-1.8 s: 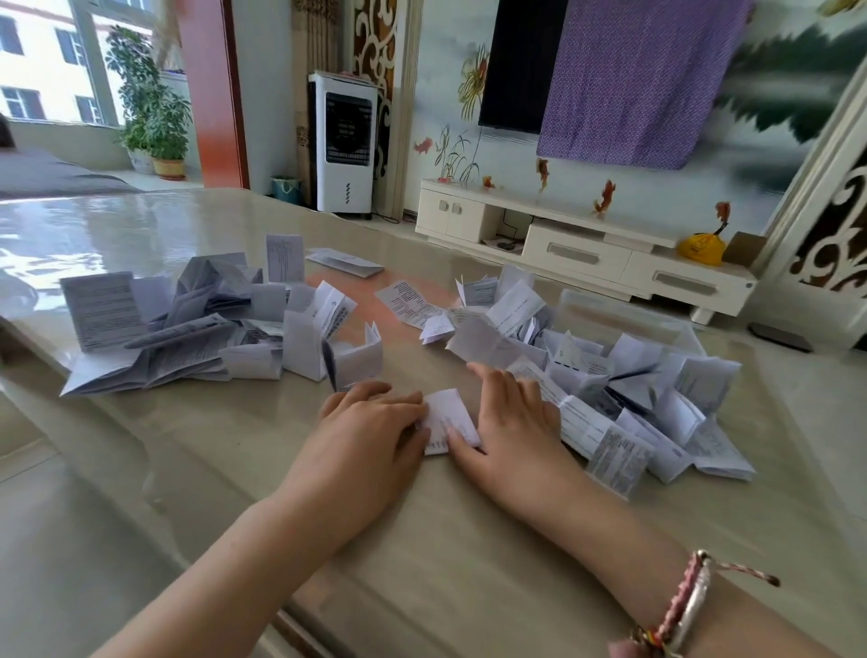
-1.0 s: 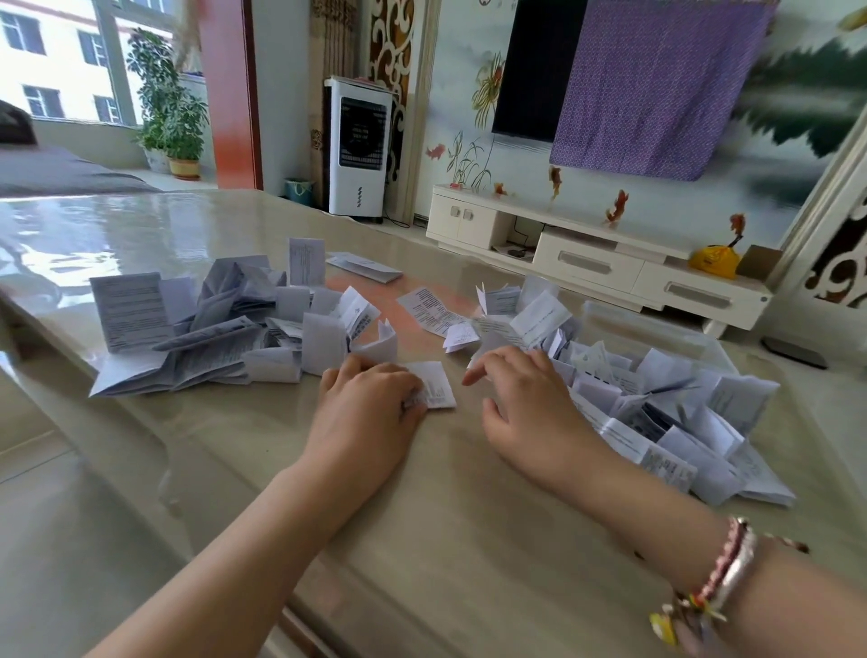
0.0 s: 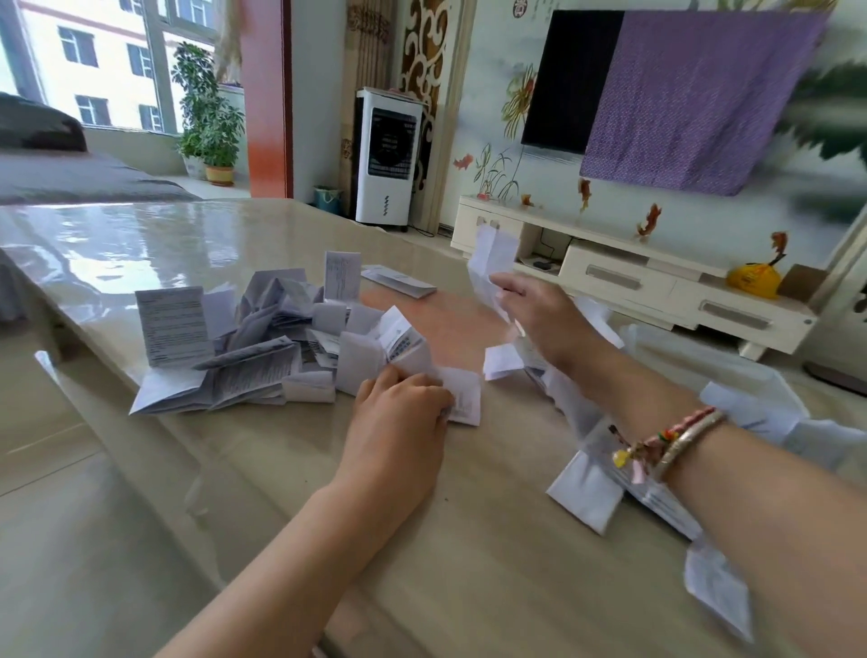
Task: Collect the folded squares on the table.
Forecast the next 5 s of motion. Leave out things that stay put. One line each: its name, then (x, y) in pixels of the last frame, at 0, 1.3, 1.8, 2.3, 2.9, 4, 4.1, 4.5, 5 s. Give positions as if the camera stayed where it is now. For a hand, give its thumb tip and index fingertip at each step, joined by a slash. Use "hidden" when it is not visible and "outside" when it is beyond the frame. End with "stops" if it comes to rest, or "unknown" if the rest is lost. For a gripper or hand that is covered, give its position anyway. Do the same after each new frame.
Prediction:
stack of folded paper squares: (493, 265) (534, 466) (542, 480) (547, 488) (533, 487) (541, 492) (537, 493) (527, 502) (509, 507)
left hand: (445, 401)/(458, 393) (512, 474)/(488, 446) (543, 497)/(524, 468) (526, 467)/(516, 482) (510, 439)/(491, 440) (481, 465)/(503, 453) (487, 467)/(507, 451) (469, 466)/(520, 464) (497, 498)/(498, 459)
right hand: (501, 293)/(487, 286) (551, 480)/(545, 469) (550, 510)/(538, 476) (560, 468)/(561, 491) (547, 455)/(567, 458) (553, 511)/(540, 492) (559, 511)/(539, 492) (569, 510)/(531, 494) (519, 511)/(510, 504)

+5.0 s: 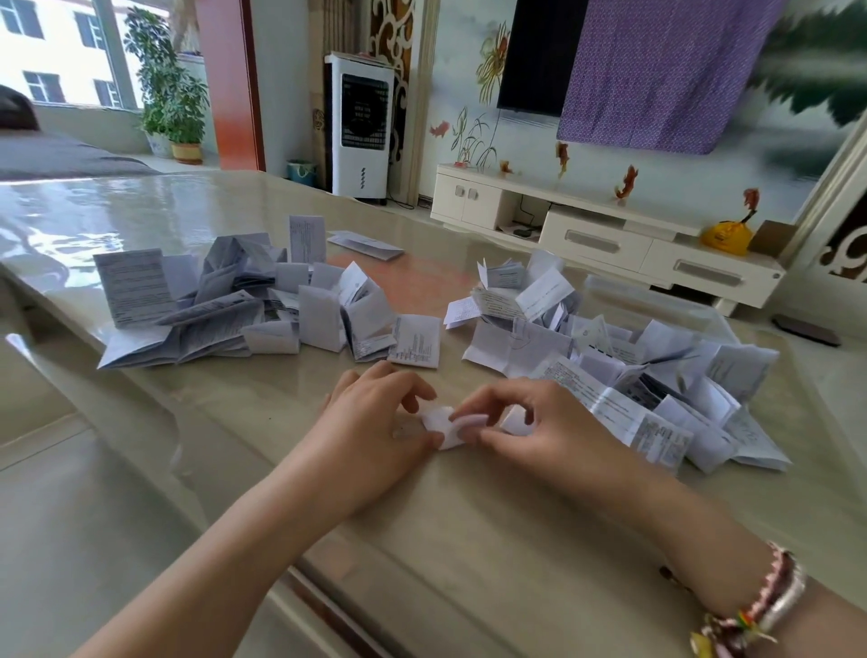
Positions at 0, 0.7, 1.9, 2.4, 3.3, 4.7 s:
stack of folded paper squares: (450, 426) (483, 391) (496, 351) (560, 350) (532, 361) (518, 368)
folded paper slip: hidden hidden (647, 326) (593, 354) hidden hidden
folded paper slip with dense print: (660, 442) (660, 442) (660, 442) (660, 442) (681, 457) (548, 364)
left hand: (446, 425)/(447, 392) (482, 387)/(480, 365) (512, 351)/(532, 347) (608, 354)/(594, 347) (517, 353)/(548, 356) (509, 345)/(519, 312)
right hand: (462, 431)/(453, 425) (474, 389)/(505, 393) (668, 306)/(668, 304) (592, 349)/(593, 350) (626, 412)/(650, 410) (610, 348)/(611, 349)

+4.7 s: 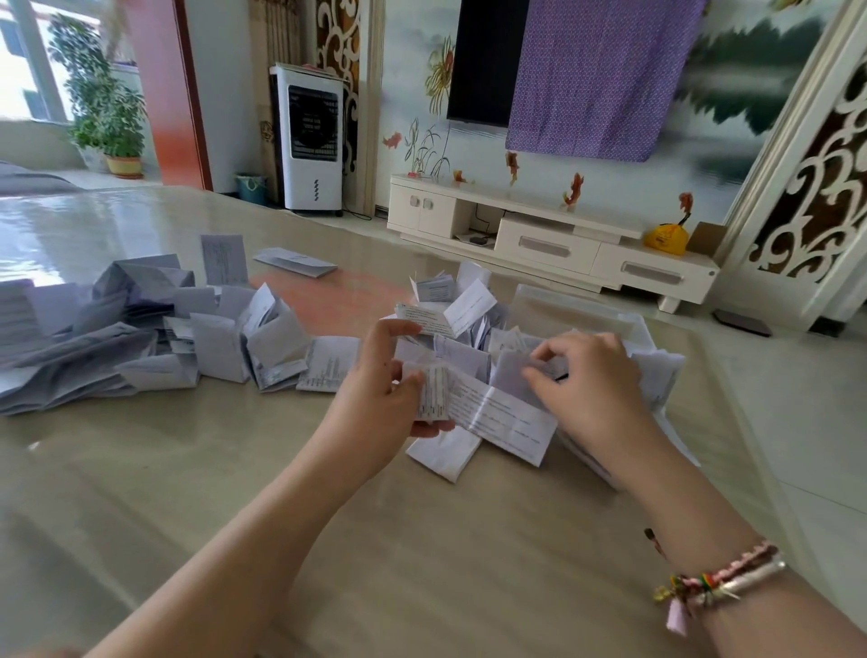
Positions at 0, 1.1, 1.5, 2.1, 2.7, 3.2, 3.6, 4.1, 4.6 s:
stack of folded paper squares: (425, 391) (413, 382) (405, 411) (421, 404) (385, 390) (400, 395) (416, 413) (431, 410) (384, 435)
folded white paper slip: (518, 376) (451, 423) (411, 413) (429, 403) hidden hidden hidden hidden hidden
long printed paper strip: (496, 412) (496, 412) (496, 412) (496, 412) (466, 410) (473, 383) (473, 409) (442, 405) (367, 441)
left hand: (416, 367)/(425, 332) (424, 376)/(448, 370) (400, 385)/(418, 362) (424, 361)/(442, 373) (363, 376)/(384, 357) (438, 392)/(430, 379) (462, 410)/(462, 413) (443, 414)/(437, 348) (353, 446)/(371, 420)
right hand: (523, 363)/(526, 363) (451, 389)/(464, 393) (455, 416)/(433, 358) (432, 402)/(456, 403) (478, 422)/(483, 378) (491, 388)/(493, 392) (463, 406)/(472, 372) (464, 396)/(476, 395) (389, 430)/(383, 400)

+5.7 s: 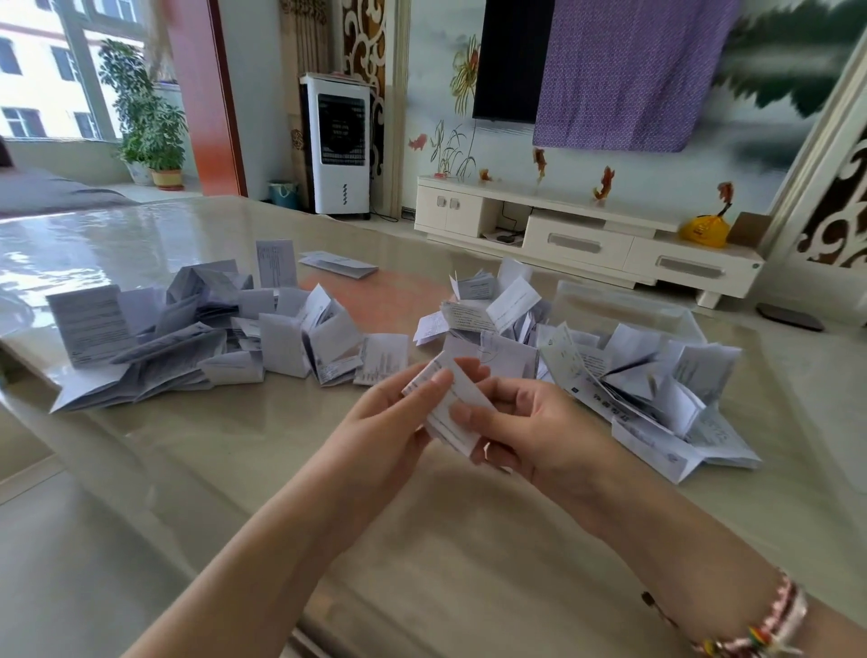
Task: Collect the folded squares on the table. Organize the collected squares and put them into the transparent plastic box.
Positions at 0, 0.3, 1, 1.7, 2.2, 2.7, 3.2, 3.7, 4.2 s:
stack of folded paper squares: (448, 406) (416, 389) (405, 421) (460, 426) (402, 430) (375, 410) (388, 384) (405, 370) (409, 419)
long printed paper strip: (448, 406) (417, 389) (405, 421) hidden hidden hidden hidden hidden hidden
folded white paper square: (505, 442) (505, 442) (515, 402) (465, 416) (403, 429) hidden hidden hidden hidden
creased white paper slip: (494, 354) (494, 354) (494, 354) (494, 354) (494, 354) (465, 341) (462, 388) (451, 369) hidden
folded leaflet with QR code: hidden hidden hidden hidden hidden (495, 390) (483, 448) (474, 437) (496, 383)
left hand: (445, 371)/(478, 363) (409, 356)/(419, 339) (403, 349)/(430, 379) (454, 335)/(520, 397) (429, 388)/(442, 383) (385, 322)/(393, 348) (444, 369)/(424, 382) (423, 347)/(438, 357) (395, 321)/(415, 377)
right hand: (451, 410)/(443, 410) (492, 401)/(500, 396) (528, 385)/(533, 400) (470, 373)/(474, 366) (510, 385)/(493, 366) (526, 359)/(503, 356) (480, 410)/(490, 395) (458, 399)/(492, 357) (500, 357)/(518, 352)

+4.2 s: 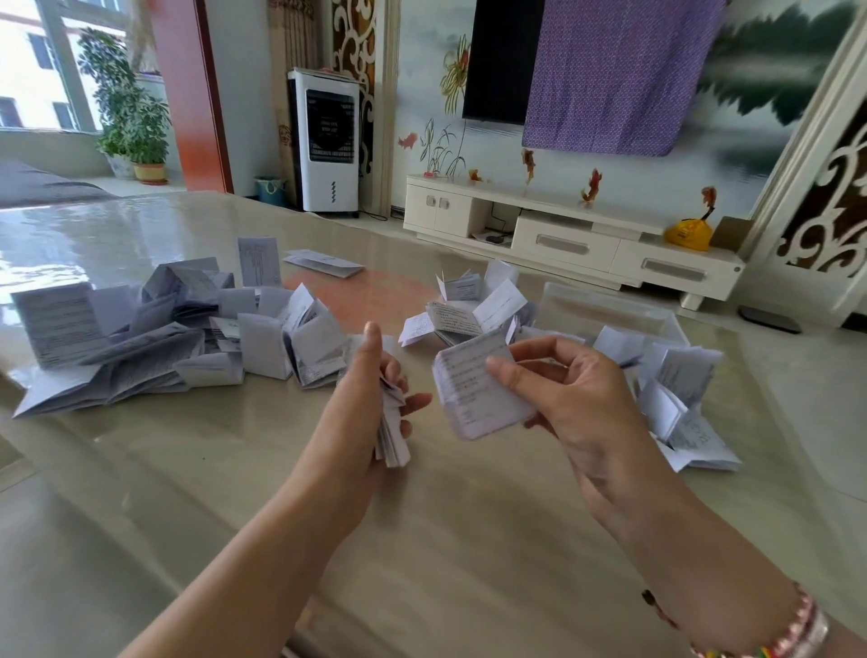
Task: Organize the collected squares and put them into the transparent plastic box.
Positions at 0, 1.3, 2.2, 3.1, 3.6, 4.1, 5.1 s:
stack of folded paper squares: (392, 423) (392, 412) (332, 393) (338, 386) (331, 399) (344, 381) (319, 379)
folded leaflet with QR code: (481, 385) (451, 422) (431, 415) (431, 415) (431, 415) (437, 322) hidden
bent printed paper strip: (477, 313) (477, 313) (460, 308) (350, 331) (351, 362) (340, 369) hidden
small folded paper slip: (416, 328) (416, 328) (416, 328) (416, 328) (416, 328) (416, 328) (432, 301)
left hand: (378, 322)/(398, 379) (354, 326)/(388, 361) (341, 343)/(334, 340) (345, 282)/(403, 316) (351, 355)/(369, 341) (324, 364)/(345, 341) (343, 331)/(334, 332)
right hand: (485, 360)/(502, 355) (395, 410)/(392, 403) (442, 348)/(436, 333) (389, 335)/(377, 348) (395, 343)/(409, 339) (444, 334)/(447, 350) (466, 303)/(451, 281)

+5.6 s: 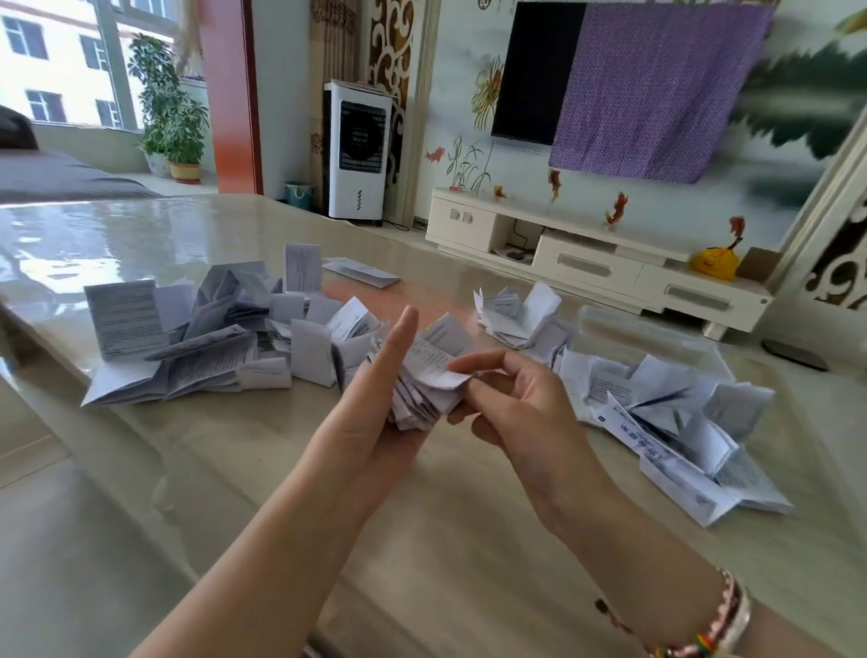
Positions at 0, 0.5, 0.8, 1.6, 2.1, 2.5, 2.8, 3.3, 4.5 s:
stack of folded paper squares: (413, 391) (418, 387) (432, 396) (392, 388) (396, 390) (430, 398) (427, 405) (433, 418) (549, 444)
small folded paper slip: (438, 357) (445, 362) (462, 371) hidden hidden hidden hidden hidden hidden
plain folded paper square: (531, 309) (531, 309) (531, 309) (534, 297) (465, 305) (460, 383) (453, 386) hidden hidden
left hand: (419, 310)/(459, 337) (423, 370)/(437, 346) (443, 373)/(456, 360) (430, 343)/(418, 343) (432, 322)/(431, 342) (452, 322)/(491, 353) (457, 369)/(462, 368) (461, 372)/(466, 372) (580, 397)/(572, 401)
right hand: (460, 384)/(447, 370) (469, 366)/(475, 352) (458, 381)/(471, 388) (494, 330)/(488, 331) (495, 310)/(473, 297) (466, 381)/(464, 370) (515, 385)/(522, 369) (551, 396)/(546, 404) (668, 413)/(678, 425)

